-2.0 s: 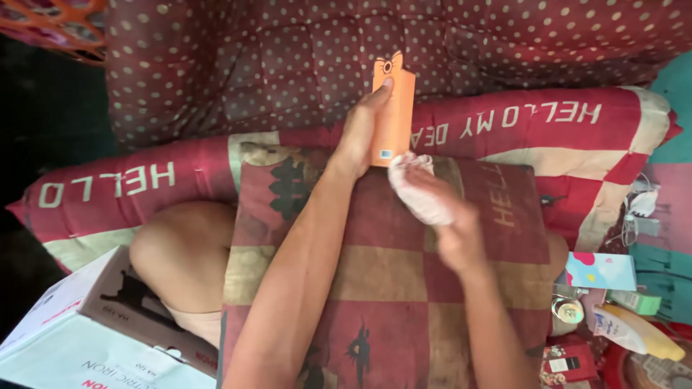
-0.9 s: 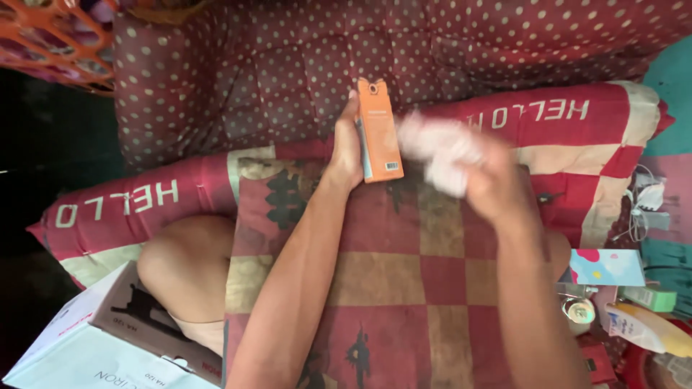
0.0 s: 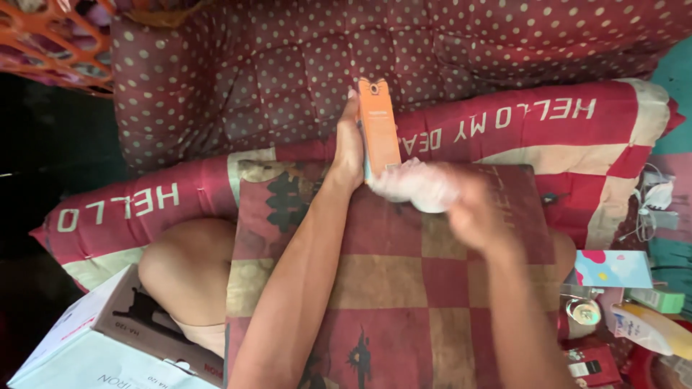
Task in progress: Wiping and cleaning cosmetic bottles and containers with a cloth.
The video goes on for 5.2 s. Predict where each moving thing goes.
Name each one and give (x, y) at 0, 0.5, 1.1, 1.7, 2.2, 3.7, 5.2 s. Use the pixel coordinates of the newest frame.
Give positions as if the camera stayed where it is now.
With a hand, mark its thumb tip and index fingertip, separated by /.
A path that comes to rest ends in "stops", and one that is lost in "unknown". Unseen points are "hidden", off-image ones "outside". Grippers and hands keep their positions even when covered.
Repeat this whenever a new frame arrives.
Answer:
white cloth with red stripes: (415, 185) (384, 137) (454, 128) (396, 186) (467, 80) (389, 201) (409, 89)
left hand: (350, 91)/(388, 103) (347, 100)/(381, 102) (352, 94)/(388, 108) (356, 98)/(385, 102) (353, 97)/(391, 110) (354, 93)/(389, 112) (371, 105)/(388, 109)
right hand: (437, 195)/(410, 172) (391, 165)/(374, 133) (475, 151)/(456, 114) (416, 216)/(381, 180) (466, 104)/(468, 50) (406, 223)/(381, 195) (422, 130)/(402, 86)

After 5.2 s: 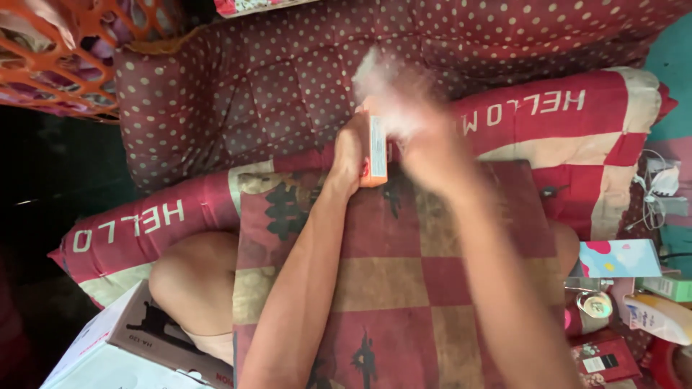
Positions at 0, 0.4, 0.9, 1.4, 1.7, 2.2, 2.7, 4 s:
white cloth with red stripes: (389, 95) (380, 204) (416, 86) (388, 198) (460, 139) (382, 166) (447, 112) (354, 126)
left hand: (361, 113)/(378, 115) (363, 108)/(383, 98) (356, 107)/(380, 113) (353, 107)/(369, 104) (370, 109)/(392, 110) (332, 102)/(375, 109) (348, 99)/(376, 93) (346, 115)/(368, 108)
right hand: (407, 133)/(383, 92) (408, 231)/(374, 201) (429, 117)/(423, 69) (406, 218)/(382, 194) (477, 160)/(474, 134) (378, 193)/(363, 168) (461, 144)/(451, 100) (370, 160)/(350, 127)

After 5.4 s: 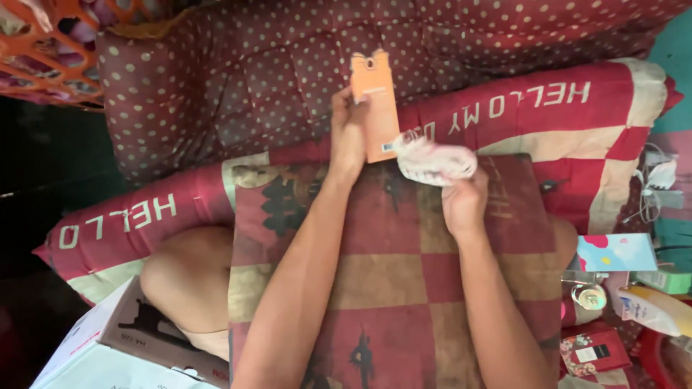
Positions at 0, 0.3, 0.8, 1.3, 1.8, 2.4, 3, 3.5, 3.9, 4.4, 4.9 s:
orange cosmetic box: (375, 108) (388, 110) (630, 232) (629, 332) (613, 309) stops
white cloth with red stripes: (435, 161) (468, 147) (672, 271) outside outside (403, 58) outside outside (418, 85) (465, 137) (447, 166)
pink cosmetic box: hidden hidden hidden hidden hidden hidden hidden hidden outside (422, 135) (406, 143)
left hand: (362, 99)/(360, 89) (380, 103)/(374, 92) (652, 250)/(644, 219) (626, 362)/(645, 314) (638, 250)/(651, 227) (334, 63)/(328, 50) unknown
right hand: (442, 176)/(435, 155) (484, 158)/(480, 133) (688, 284)/outside outside outside (420, 42)/(405, 23) outside outside (431, 65)/(415, 54) (469, 138)/(481, 112) (452, 181)/(452, 146)

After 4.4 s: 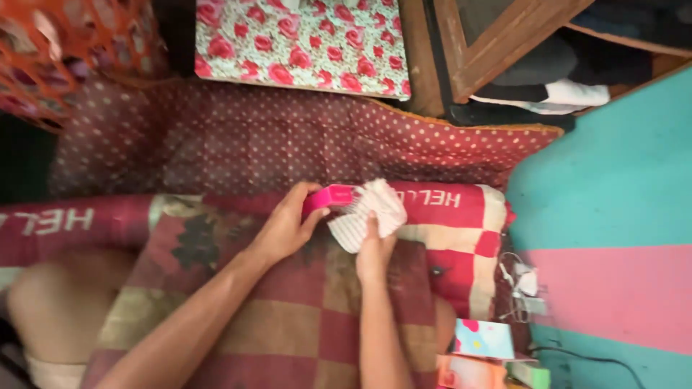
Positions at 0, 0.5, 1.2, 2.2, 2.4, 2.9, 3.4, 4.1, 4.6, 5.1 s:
white cloth with red stripes: (369, 214) (339, 222) (351, 237) (335, 221) (377, 234) (377, 233) (365, 227) (359, 183) (282, 244) (347, 165)
pink cosmetic box: (330, 198) (316, 199) (319, 205) (314, 205) (319, 207) (321, 205) (312, 197) (292, 209) (286, 205) (287, 205)
left hand: (323, 208)/(315, 188) (314, 213)/(313, 190) (302, 219)/(309, 194) (301, 220)/(311, 195) (305, 218)/(312, 194) (306, 217)/(312, 193) (306, 207)/(305, 186) (276, 173)/(304, 191) (270, 173)/(295, 177) (271, 166)/(301, 181)
right hand: (371, 215)/(384, 198) (341, 236)/(345, 207) (348, 235)/(353, 222) (337, 223)/(343, 208) (376, 237)/(384, 225) (372, 237)/(382, 224) (365, 233)/(375, 219) (354, 203)/(368, 167) (290, 262)/(274, 234) (334, 187)/(344, 165)

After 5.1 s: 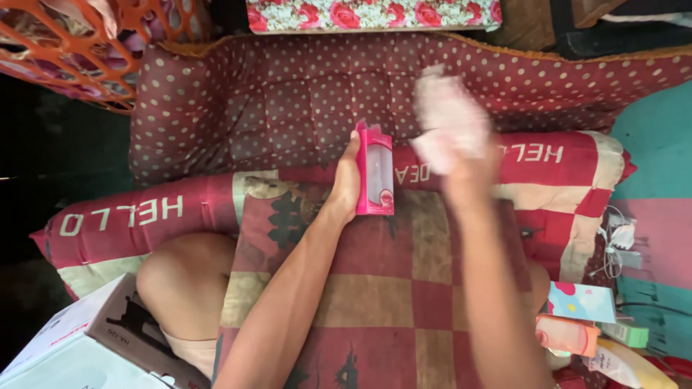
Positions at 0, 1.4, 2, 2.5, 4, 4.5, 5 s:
white cloth with red stripes: (449, 119) (393, 229) (381, 155) (427, 222) (385, 187) (455, 170) (371, 184)
left hand: (354, 131)/(386, 142) (362, 137)/(383, 141) (364, 138)/(392, 145) (367, 129)/(392, 142) (356, 129)/(383, 145) (353, 126)/(386, 145) (364, 149)/(379, 152)
right hand: (435, 146)/(444, 120) (405, 250)/(384, 219) (406, 183)/(392, 148) (443, 232)/(433, 209) (397, 212)/(379, 179) (466, 189)/(473, 161) (384, 206)/(363, 178)

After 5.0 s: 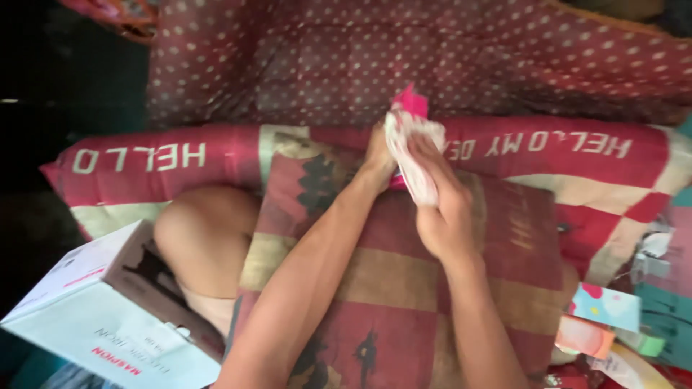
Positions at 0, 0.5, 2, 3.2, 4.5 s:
white cloth with red stripes: (414, 153) (526, 158) (416, 201) (403, 218) (583, 119)
left hand: (396, 111)/(411, 117) (403, 100)/(416, 111) (404, 98)/(420, 114) (408, 96)/(425, 116) (411, 98)/(429, 114)
right hand: (424, 181)/(407, 146) (537, 186)/(548, 148) (429, 223)/(408, 197) (431, 247)/(404, 217) (589, 156)/(585, 123)

